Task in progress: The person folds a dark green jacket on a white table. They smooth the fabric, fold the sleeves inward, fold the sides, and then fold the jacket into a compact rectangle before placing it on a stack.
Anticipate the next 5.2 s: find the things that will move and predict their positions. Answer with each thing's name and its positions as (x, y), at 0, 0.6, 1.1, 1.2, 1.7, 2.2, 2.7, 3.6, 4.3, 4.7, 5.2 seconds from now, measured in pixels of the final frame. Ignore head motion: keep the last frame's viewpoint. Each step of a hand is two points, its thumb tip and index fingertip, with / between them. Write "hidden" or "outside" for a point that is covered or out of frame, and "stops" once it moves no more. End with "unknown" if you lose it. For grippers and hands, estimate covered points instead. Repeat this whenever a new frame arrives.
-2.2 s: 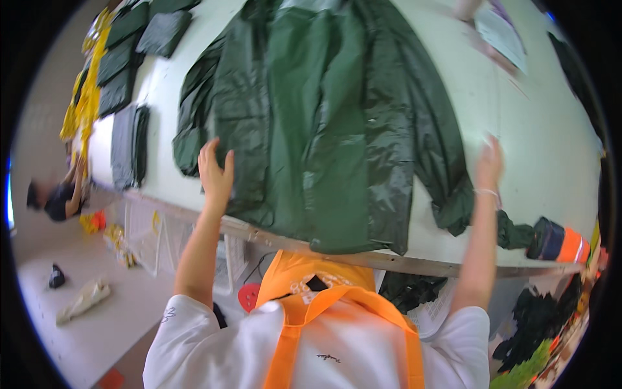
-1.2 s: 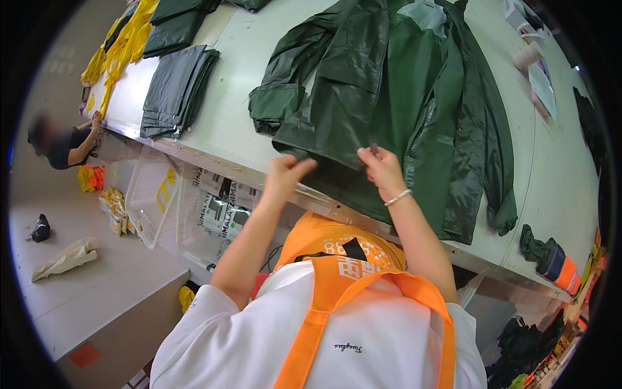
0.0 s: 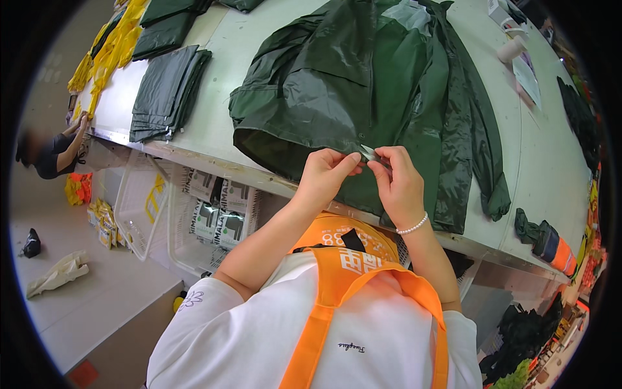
dark green rain jacket: (387, 107) (389, 112) (389, 98) (395, 96) (403, 101) (404, 98) (404, 98) (404, 99) (403, 96) (408, 90) (408, 93)
small thread snips: (373, 156) (398, 172) (388, 134) (368, 96) (407, 124) (404, 129) (400, 128) (397, 127) (383, 132) (431, 95) (430, 116)
left hand: (357, 155)/(355, 163) (281, 123)/(281, 131) (285, 107)/(274, 88) (314, 127)/(308, 105) (361, 118)/(360, 124) (371, 118)/(370, 125) (371, 110)/(371, 118) (371, 112)/(370, 119) (359, 84)/(369, 93) (377, 121)/(370, 75) (339, 92)/(335, 83)
right hand: (372, 163)/(381, 156) (387, 175)/(391, 161) (377, 130)/(377, 116) (365, 111)/(364, 98) (385, 127)/(382, 124) (385, 122)/(391, 119) (396, 130)/(402, 125) (391, 131)/(398, 124) (358, 151)/(365, 115) (399, 92)/(407, 95) (345, 118)/(361, 117)

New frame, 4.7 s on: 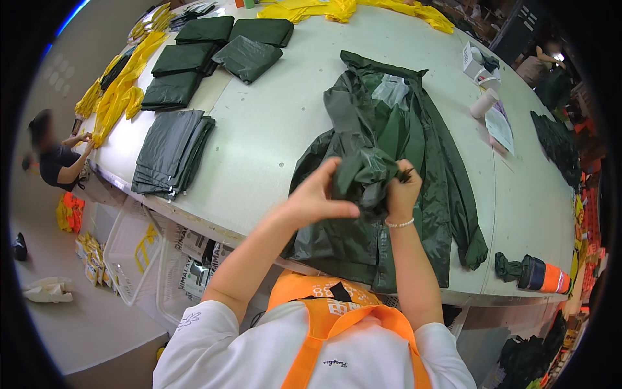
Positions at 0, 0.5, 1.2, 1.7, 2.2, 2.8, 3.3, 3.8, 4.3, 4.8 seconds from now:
dark green rain jacket: (387, 167) (387, 171) (381, 177) (378, 178) (382, 183) (376, 187) (372, 194) (392, 197) (401, 193) (401, 196)
small thread snips: (404, 175) (403, 195) (399, 227) (378, 250) (369, 232) (433, 238) (430, 288) (444, 289) (444, 290) (427, 284)
left hand: (358, 206)/(354, 165) (329, 177)/(326, 169) (311, 201)/(312, 188) (319, 215)/(323, 205) (338, 228)/(336, 223) (235, 212)/(234, 203) (341, 253)/(352, 233) (385, 286)/(389, 272) (428, 261)/(423, 262) (429, 265)/(425, 267)
right hand: (378, 174)/(385, 177) (333, 202)/(347, 200) (389, 208)/(394, 211) (363, 247)/(379, 237) (360, 238)/(370, 227) (419, 239)/(424, 233) (421, 286)/(425, 287) (441, 280)/(433, 281) (440, 289)/(433, 287) (424, 285)/(428, 285)

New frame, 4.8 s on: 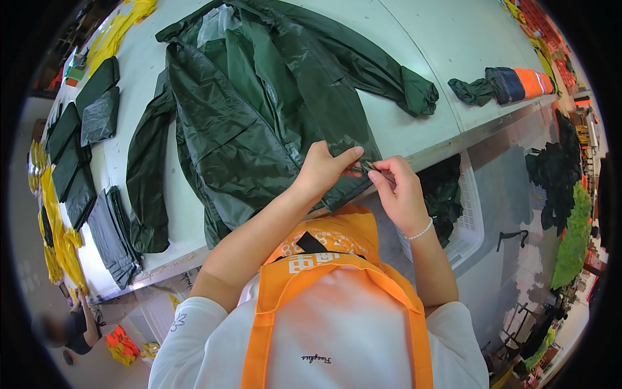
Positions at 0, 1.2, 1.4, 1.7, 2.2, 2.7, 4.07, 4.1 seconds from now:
dark green rain jacket: (267, 107) (257, 105) (256, 106) (256, 105) (257, 105) (276, 99) (249, 104) (247, 106)
small thread snips: (376, 170) (395, 130) (398, 126) (374, 133) (376, 128) (407, 119) (355, 121) (354, 119)
left hand: (361, 149)/(359, 154) (351, 142)/(351, 132) (344, 128)/(341, 125) (351, 125)/(347, 122) (356, 124)/(352, 118) (351, 145)/(345, 140) (284, 152)/(282, 139) (285, 144)/(285, 129)
right hand: (373, 174)/(379, 171) (369, 134)/(369, 132) (376, 130)/(394, 111) (372, 139)/(380, 124) (373, 133)/(376, 122) (395, 118)/(402, 108) (332, 125)/(330, 123) (332, 125)/(330, 124)

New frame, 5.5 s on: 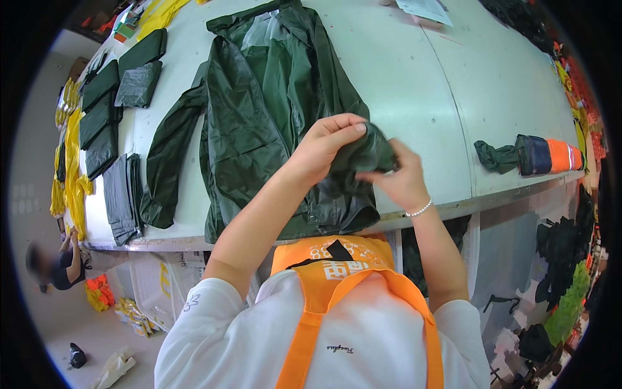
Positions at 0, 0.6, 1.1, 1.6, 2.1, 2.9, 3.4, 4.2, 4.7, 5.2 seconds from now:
dark green rain jacket: (282, 119) (274, 126) (280, 128) (289, 124) (288, 122) (293, 128) (313, 117) (290, 135) (287, 129) (254, 169)
small thread snips: hidden (404, 148) (459, 173) (456, 186) (452, 199) (406, 183) (405, 205) (467, 135) (467, 135) hidden
left hand: (361, 126)/(370, 129) (351, 113)/(345, 117) (351, 139)/(332, 135) (372, 168)/(354, 155) (363, 159)/(371, 144) (379, 179)/(370, 176) (376, 202)/(375, 182) (282, 208)/(290, 218) (270, 201)/(272, 201) (119, 214)/(120, 205)
right hand: (368, 172)/(382, 154) (377, 145)/(387, 145) (446, 154)/(456, 164) (435, 172)/(440, 165) (433, 186)/(438, 178) (401, 188)/(405, 178) (395, 215)/(397, 202) (382, 146)/(379, 139) (337, 192)/(340, 178) (534, 80)/(519, 75)

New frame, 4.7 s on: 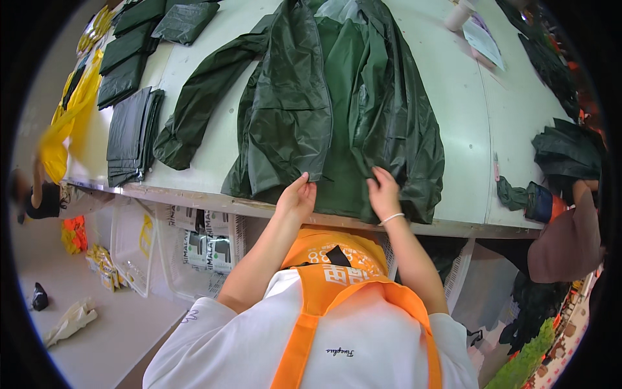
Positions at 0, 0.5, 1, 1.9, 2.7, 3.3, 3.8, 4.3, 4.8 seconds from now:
dark green rain jacket: (338, 107) (347, 129) (350, 130) (357, 135) (357, 134) (358, 138) (356, 139) (346, 140) (334, 143)
left hand: (301, 173)/(301, 174) (144, 135)/(148, 124) (340, 206)/(343, 202) (366, 197)/(364, 205) (352, 202)/(349, 207) (342, 203)/(335, 216) (338, 213)/(330, 203) (334, 231)/(334, 239) (329, 244)/(334, 250)
right hand: (369, 181)/(375, 169) (566, 140)/(556, 132) (384, 209)/(386, 203) (359, 218)/(367, 215) (365, 218)/(362, 217) (356, 206)/(353, 207) (354, 206)/(352, 207) (343, 220)/(345, 219) (338, 232)/(340, 228)

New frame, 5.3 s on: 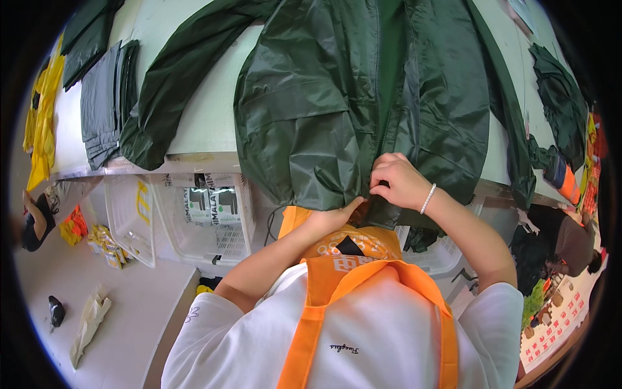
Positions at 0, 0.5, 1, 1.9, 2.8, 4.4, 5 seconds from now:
dark green rain jacket: (367, 86) (370, 88) (373, 68) (385, 48) (381, 49) (345, 54) (345, 54)
left hand: (362, 199)/(364, 195) (342, 217)/(342, 211) (343, 213)/(337, 213) outside (368, 26)/(348, 21) (304, 87)/(288, 55) (288, 57)/(271, 40)
right hand: (376, 191)/(380, 186) outside outside outside (381, 1)/(388, 6) (414, 101)/(433, 77) (528, 116)/(530, 114)

